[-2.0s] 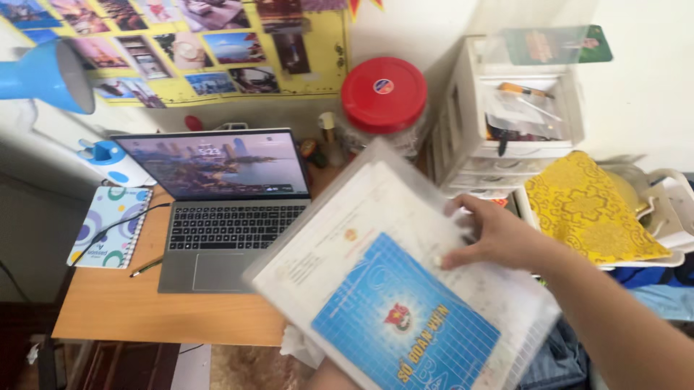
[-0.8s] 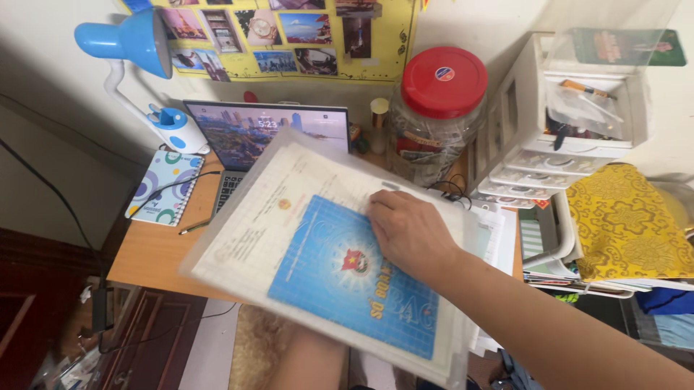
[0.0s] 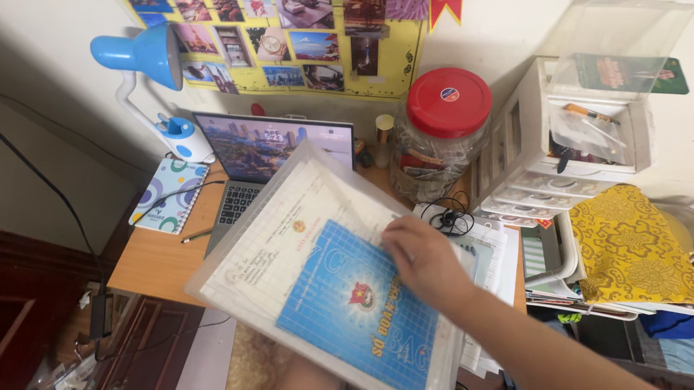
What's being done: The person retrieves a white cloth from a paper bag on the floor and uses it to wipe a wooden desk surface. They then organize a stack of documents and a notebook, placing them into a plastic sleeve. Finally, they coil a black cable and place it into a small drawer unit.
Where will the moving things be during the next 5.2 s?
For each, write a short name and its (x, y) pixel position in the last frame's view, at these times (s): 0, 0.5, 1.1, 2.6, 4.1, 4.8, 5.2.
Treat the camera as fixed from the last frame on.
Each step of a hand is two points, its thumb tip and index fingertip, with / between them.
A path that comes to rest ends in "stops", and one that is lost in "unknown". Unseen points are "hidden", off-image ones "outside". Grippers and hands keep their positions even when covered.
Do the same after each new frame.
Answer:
clear plastic folder with blue booklet: (338, 276) (353, 301) (376, 334) (389, 342) (381, 344) outside outside
stack of certificates with red emblem: (493, 271) (493, 271) (493, 271) (465, 308) outside (452, 349) (443, 338)
white sheet with bold heading: hidden hidden hidden hidden hidden (476, 315) (479, 289)
left hand: (304, 276)/(311, 259) (270, 306)/(279, 288) (325, 328)/(329, 318) (347, 316)/(351, 316) (360, 294)/(350, 286) (374, 313)/(373, 303) (380, 292)/(379, 279)
right hand: (383, 247)/(382, 241) (416, 294)/(409, 292) (453, 305)/(462, 309) (468, 295)/(472, 298) (526, 328)/(518, 323) (477, 315)/(482, 318) (480, 297)/(482, 300)

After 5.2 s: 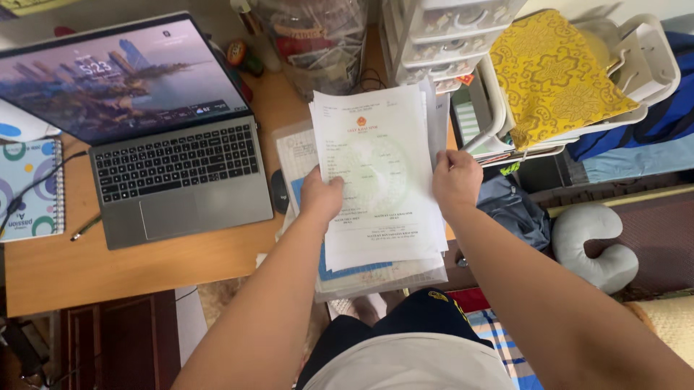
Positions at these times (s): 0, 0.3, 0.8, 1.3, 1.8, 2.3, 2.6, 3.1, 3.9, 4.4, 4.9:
stack of certificates with red emblem: (375, 179) (370, 191) (380, 193) (380, 188) (375, 192) (374, 201) (369, 204) (359, 199) (360, 196) (358, 200) (357, 202)
white sheet with bold heading: (438, 146) (443, 170) (456, 180) (511, 157) (475, 165) hidden hidden hidden hidden hidden hidden
left hand: (338, 179)/(335, 168) (329, 191)/(325, 178) (339, 187)/(336, 175) (340, 184)/(336, 174) (334, 185)/(340, 178) (340, 198)/(308, 184) (330, 191)/(328, 190) (319, 193)/(313, 189) (318, 193)/(310, 189) (318, 196)/(311, 191) (316, 196)/(305, 191)
right hand: (440, 154)/(443, 157) (454, 156)/(457, 159) (453, 190)/(453, 185) (538, 163)/(539, 163) (483, 173)/(485, 170) (402, 199)/(405, 181) (398, 185)/(399, 167) (433, 175)/(439, 182) (453, 170)/(460, 169) (437, 180)/(451, 181) (440, 194)/(466, 186)

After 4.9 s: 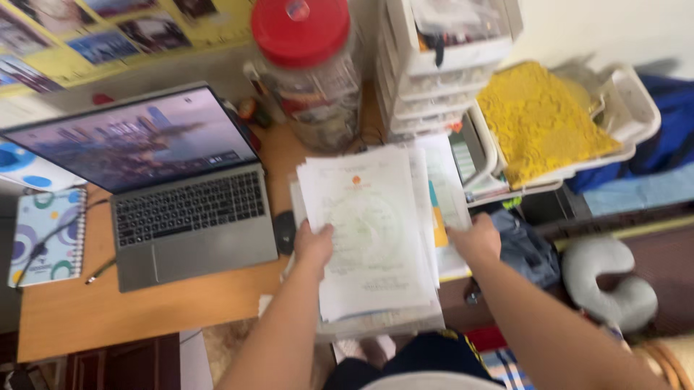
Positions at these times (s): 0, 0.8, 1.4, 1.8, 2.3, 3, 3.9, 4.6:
stack of certificates with red emblem: (367, 233) (364, 233) (358, 222) (355, 221) (358, 222) (354, 217) (321, 199) (351, 196)
green-tinted printed forms: (445, 206) (457, 198) (430, 166) (477, 169) (365, 217) (364, 216) hidden hidden
white sheet with thin border: hidden hidden (489, 191) (489, 191) (489, 191) (473, 181) (343, 180) hidden
left hand: (328, 225)/(317, 219) (333, 222)/(328, 214) (334, 214)/(329, 207) (336, 213)/(331, 206) (340, 209)/(328, 206) (342, 210)/(337, 204) (349, 188)/(354, 176) (338, 195)/(346, 194)
right hand: (447, 230)/(473, 222) (463, 224)/(466, 211) (458, 199)/(461, 184) (528, 194)/(522, 179) (401, 240)/(410, 220) (492, 233)/(492, 201) (359, 200)/(362, 176) (396, 185)/(393, 177)

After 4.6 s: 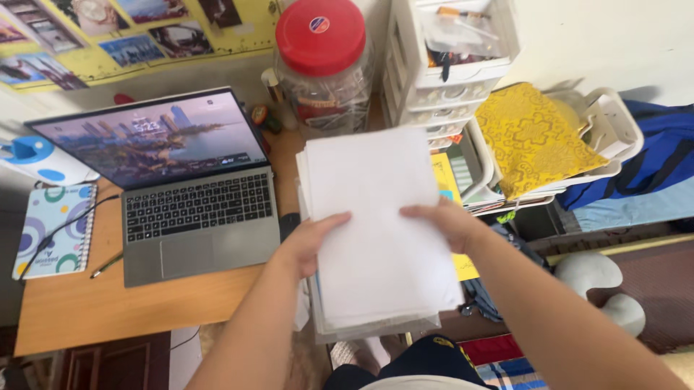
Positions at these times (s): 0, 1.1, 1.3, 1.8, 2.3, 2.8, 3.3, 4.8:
stack of certificates with red emblem: (377, 227) (395, 241) (398, 252) (458, 207) stops
small teal and orange book: hidden (469, 222) (492, 222) (544, 237) (639, 272) (620, 292) (605, 220) (555, 157)
yellow patterned zip pouch: (531, 141) (531, 141) (531, 141) (531, 141) (531, 141) (630, 131) (638, 97) (488, 138)
left hand: (348, 219)/(353, 217) (352, 228)/(344, 222) (350, 240)/(321, 227) (378, 232)/(344, 198) (564, 243)/(559, 203) (584, 163)/(574, 169) (635, 49)/(611, 56) (495, 82)/(493, 74)
right hand: (403, 210)/(398, 201) (467, 221)/(482, 204) (497, 222)/(504, 204) (547, 251)/(548, 245) (626, 289)/(634, 287) (613, 313)/(621, 308) (600, 237)/(604, 217) (564, 167)/(555, 144)

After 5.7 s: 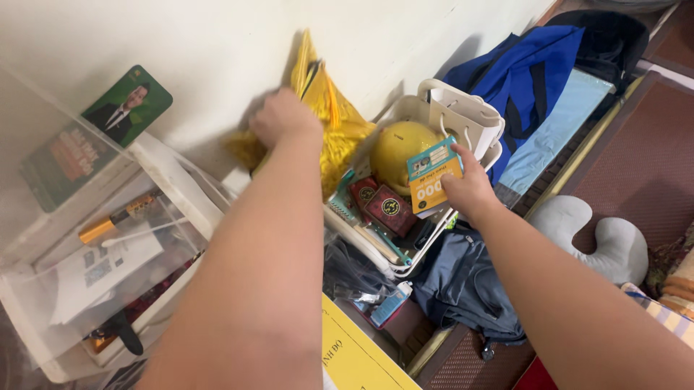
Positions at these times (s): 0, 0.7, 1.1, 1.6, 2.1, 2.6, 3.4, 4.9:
small teal and orange book: (435, 175) (429, 182) (442, 180) (410, 151) (388, 159) (362, 137) (372, 140) (372, 140)
yellow patterned zip pouch: (317, 125) (344, 121) (368, 108) (330, 90) (284, 29) stops
teal pen: (390, 245) (390, 245) (390, 245) (390, 245) (390, 245) (390, 245) (390, 245) (384, 147)
left hand: (293, 109)/(291, 115) (328, 119)/(319, 94) (346, 173)/(365, 127) (388, 145)/(351, 107) (348, 159)/(342, 164) (356, 205)/(338, 175) (368, 202)/(358, 167) (376, 193)/(379, 175)
right hand: (446, 179)/(453, 147) (440, 187)/(445, 151) (460, 187)/(475, 150) (436, 151)/(435, 135) (414, 159)/(413, 148) (378, 150)/(389, 141) (404, 160)/(422, 165) (427, 114)/(427, 118)

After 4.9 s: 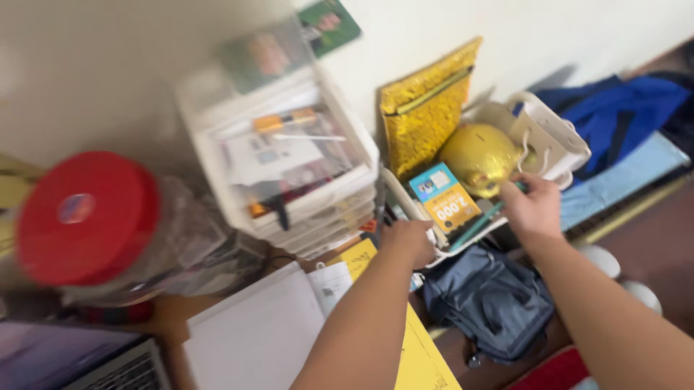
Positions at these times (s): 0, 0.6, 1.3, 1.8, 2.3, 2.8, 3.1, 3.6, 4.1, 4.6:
stack of certificates with red emblem: (255, 336) (255, 336) (255, 336) (255, 336) (255, 336) (279, 298) (289, 303) (292, 323) (292, 320) (283, 320)
teal pen: (479, 224) (339, 340) (107, 92) hidden hidden hidden hidden hidden hidden hidden
yellow book with lotus cover: (412, 341) (412, 341) (412, 341) (412, 341) (412, 341) (412, 341) (412, 341) (381, 285) (370, 291) (396, 292)
left hand: (428, 244)/(434, 226) (366, 307)/(357, 298) (239, 271)/(232, 251) (170, 249)/(159, 225) (182, 174)/(187, 154) (258, 302)/(223, 288) (271, 314)/(234, 303) (265, 320)/(251, 317) (268, 316)/(250, 314) (258, 314)/(255, 298)
right hand: (506, 186)/(502, 189) (408, 266)/(398, 248) (155, 81)/(146, 69) (189, 120)/(186, 110) (26, 187)/(49, 175) (313, 296)/(347, 262) (312, 294)/(348, 278) (393, 287)/(420, 268) (389, 285)/(390, 285) (424, 269)/(435, 279)

